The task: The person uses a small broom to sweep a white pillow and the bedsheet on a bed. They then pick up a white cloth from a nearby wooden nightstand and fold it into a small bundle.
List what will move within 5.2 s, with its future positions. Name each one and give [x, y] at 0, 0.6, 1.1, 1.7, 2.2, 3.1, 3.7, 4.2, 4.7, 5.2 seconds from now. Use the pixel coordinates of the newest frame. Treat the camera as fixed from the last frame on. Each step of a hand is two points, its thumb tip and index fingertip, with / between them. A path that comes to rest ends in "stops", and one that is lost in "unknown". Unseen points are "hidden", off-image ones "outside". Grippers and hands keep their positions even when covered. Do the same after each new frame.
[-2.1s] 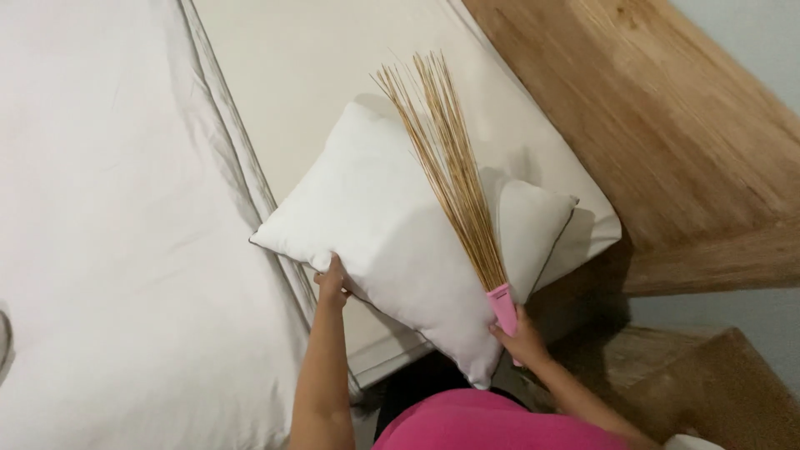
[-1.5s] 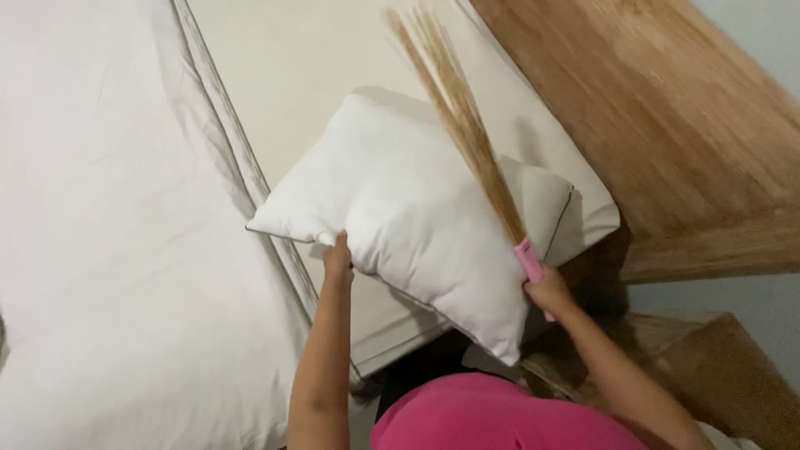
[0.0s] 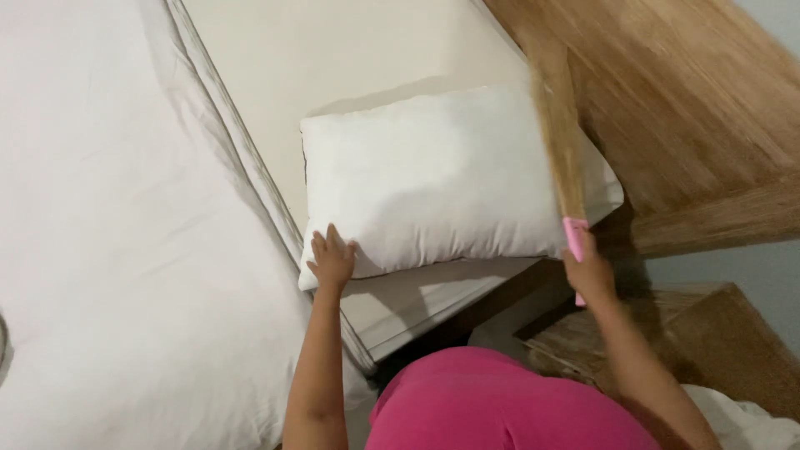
small stick broom with pink handle: [565, 175] [436, 212] [500, 197] [397, 217] [247, 263] [245, 288] stops
white cloth pillowcase: [738, 423] [738, 423] [738, 423] [738, 423] [738, 423] [738, 423] [738, 423] [680, 421] [657, 416] outside
left hand: [355, 243]/[331, 223] [325, 236]/[301, 242] [324, 242]/[307, 242] [334, 288]/[324, 274] [298, 322]/[299, 308] [385, 321]/[380, 295] [493, 423]/[495, 398] outside/[516, 432] [522, 447]/[521, 423] outside/[578, 439]
right hand: [562, 251]/[580, 226] [503, 300]/[509, 273] [507, 294]/[527, 265] [428, 321]/[438, 277] [317, 377]/[313, 329] [474, 386]/[481, 367] outside [692, 442]/[708, 443] [726, 419]/[728, 416] outside

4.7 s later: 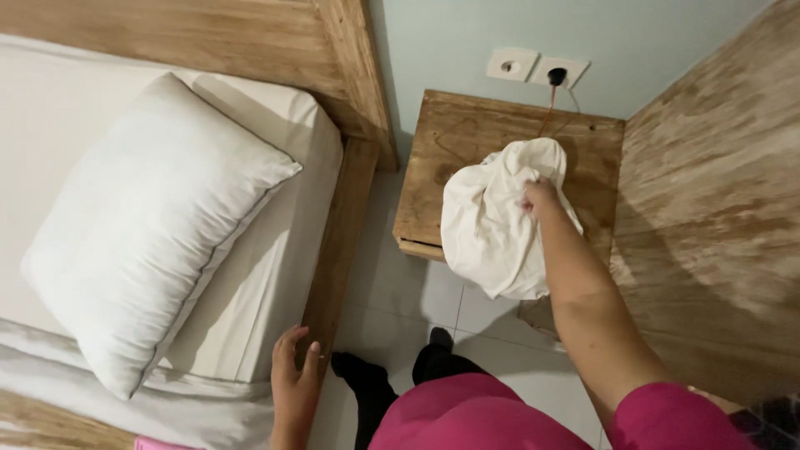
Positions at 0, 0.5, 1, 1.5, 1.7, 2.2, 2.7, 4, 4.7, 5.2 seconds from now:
white cloth pillowcase: [506, 219] [547, 191] [519, 190] [445, 188] [376, 230] [325, 289] [198, 287] [106, 368] [104, 362] [100, 381]
left hand: [315, 347]/[305, 330] [354, 317]/[346, 301] [411, 284]/[404, 264] [411, 272]/[393, 242] [378, 241]/[343, 218] [298, 291]/[273, 276] [132, 393]/[138, 379] [75, 388]/[52, 393] [68, 422]/[54, 411] [75, 418]/[61, 425]
right hand: [525, 180]/[528, 176] [629, 62]/[628, 56] unknown

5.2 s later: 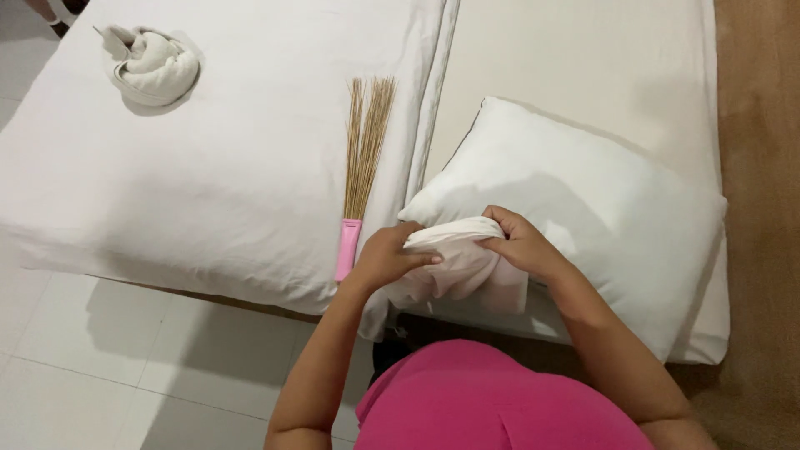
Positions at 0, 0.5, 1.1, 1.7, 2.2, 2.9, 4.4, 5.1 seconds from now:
white cloth pillowcase: [460, 262] [436, 260] [439, 249] [415, 235] [395, 232] [436, 239] [429, 230] [420, 241]
left hand: [436, 258]/[423, 237] [376, 224]/[386, 217] [428, 242]/[437, 234] [340, 202]/[342, 188] [342, 212]/[353, 203] [389, 252]/[394, 224] [400, 219]/[403, 203] [396, 222]/[398, 206]
right hand: [477, 243]/[479, 236] [466, 235]/[461, 212] [453, 226]/[455, 221] [494, 217]/[524, 178] [444, 215]/[435, 207] [504, 193]/[497, 174] [461, 211]/[466, 173] [432, 222]/[422, 213]

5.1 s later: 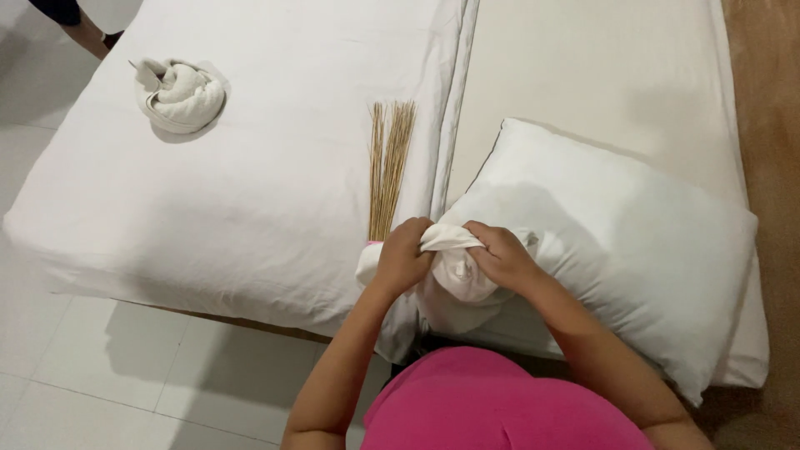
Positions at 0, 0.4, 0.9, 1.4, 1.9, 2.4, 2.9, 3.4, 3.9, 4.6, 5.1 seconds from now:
white cloth pillowcase: [456, 265] [436, 246] [438, 243] [447, 254] [440, 247] [436, 241] [425, 240] [436, 247] [430, 247] [441, 254] [430, 254]
left hand: [431, 246]/[433, 229] [378, 220]/[363, 188] [395, 216]/[399, 201] [410, 245]/[423, 233] [383, 225]/[384, 203] [376, 220]/[385, 208] [407, 181]/[434, 203] [423, 223]/[433, 204] [367, 213]/[382, 206] [393, 254]/[412, 227] [413, 253]/[408, 244]
right hand: [469, 246]/[458, 236] [492, 251]/[473, 249] [482, 247]/[473, 237] [492, 252]/[480, 235] [493, 239]/[482, 234] [498, 217]/[496, 222] [476, 222]/[471, 199] [462, 247]/[457, 234] [483, 238]/[488, 242] [505, 222]/[513, 193] [490, 243]/[488, 237]

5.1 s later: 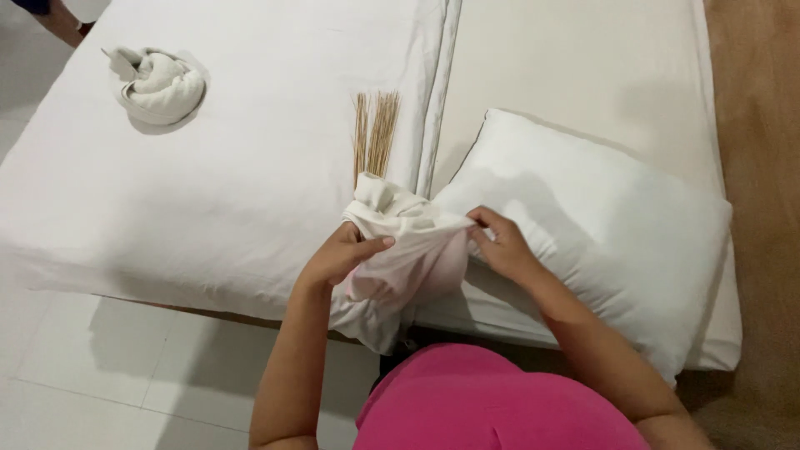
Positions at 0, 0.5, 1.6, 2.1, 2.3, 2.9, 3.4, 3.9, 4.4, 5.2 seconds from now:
white cloth pillowcase: [406, 244] [427, 241] [400, 194] [379, 241] [369, 225] [375, 216] [381, 234] [398, 236] [382, 252] [380, 241]
left hand: [388, 243]/[384, 235] [337, 210]/[328, 186] [355, 233]/[361, 220] [338, 180]/[350, 171] [317, 174]/[334, 165] [422, 246]/[373, 188] [353, 220]/[366, 208] [383, 189]/[395, 183] [347, 199]/[362, 193] [387, 243]/[373, 210]
right hand: [465, 232]/[463, 227] [486, 196]/[483, 203] [461, 128]/[453, 131] [403, 256]/[411, 216] [408, 244]/[420, 200] [407, 206]/[404, 209] [429, 175]/[442, 131] [437, 239]/[439, 198] [425, 238]/[419, 227] [420, 224]/[425, 219]

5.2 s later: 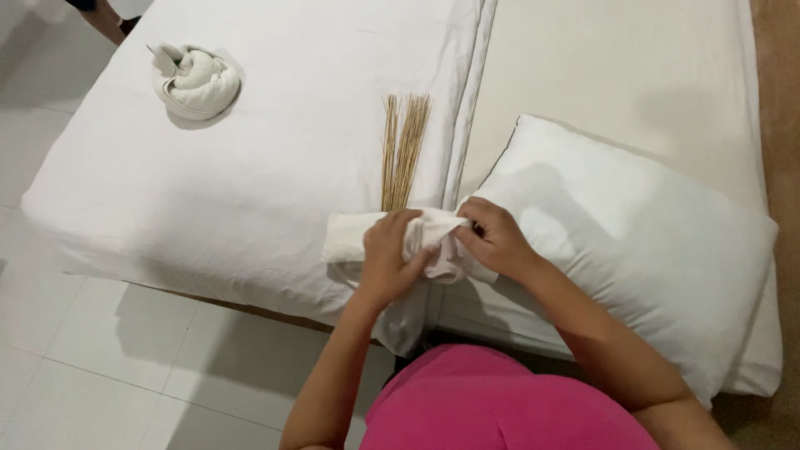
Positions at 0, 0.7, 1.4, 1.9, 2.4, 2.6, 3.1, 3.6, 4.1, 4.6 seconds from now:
white cloth pillowcase: [419, 244] [427, 250] [432, 239] [414, 260] [426, 272] [430, 275] [409, 264] [365, 224] [389, 252] [370, 255]
left hand: [426, 246]/[413, 212] [403, 239]/[422, 215] [403, 243]/[407, 221] [433, 256]/[423, 214] [448, 256]/[452, 241] [456, 259]/[459, 250] [421, 237]/[422, 231] [300, 180]/[310, 176] [367, 238]/[368, 226] [341, 224]/[347, 215]
right hand: [459, 228]/[464, 223] [451, 244]/[456, 203] [480, 199]/[477, 205] [440, 235]/[438, 233] [456, 263]/[454, 229] [470, 262]/[466, 237] [426, 251]/[426, 236] [409, 199]/[408, 196] [396, 230]/[390, 218] [408, 239]/[410, 232]

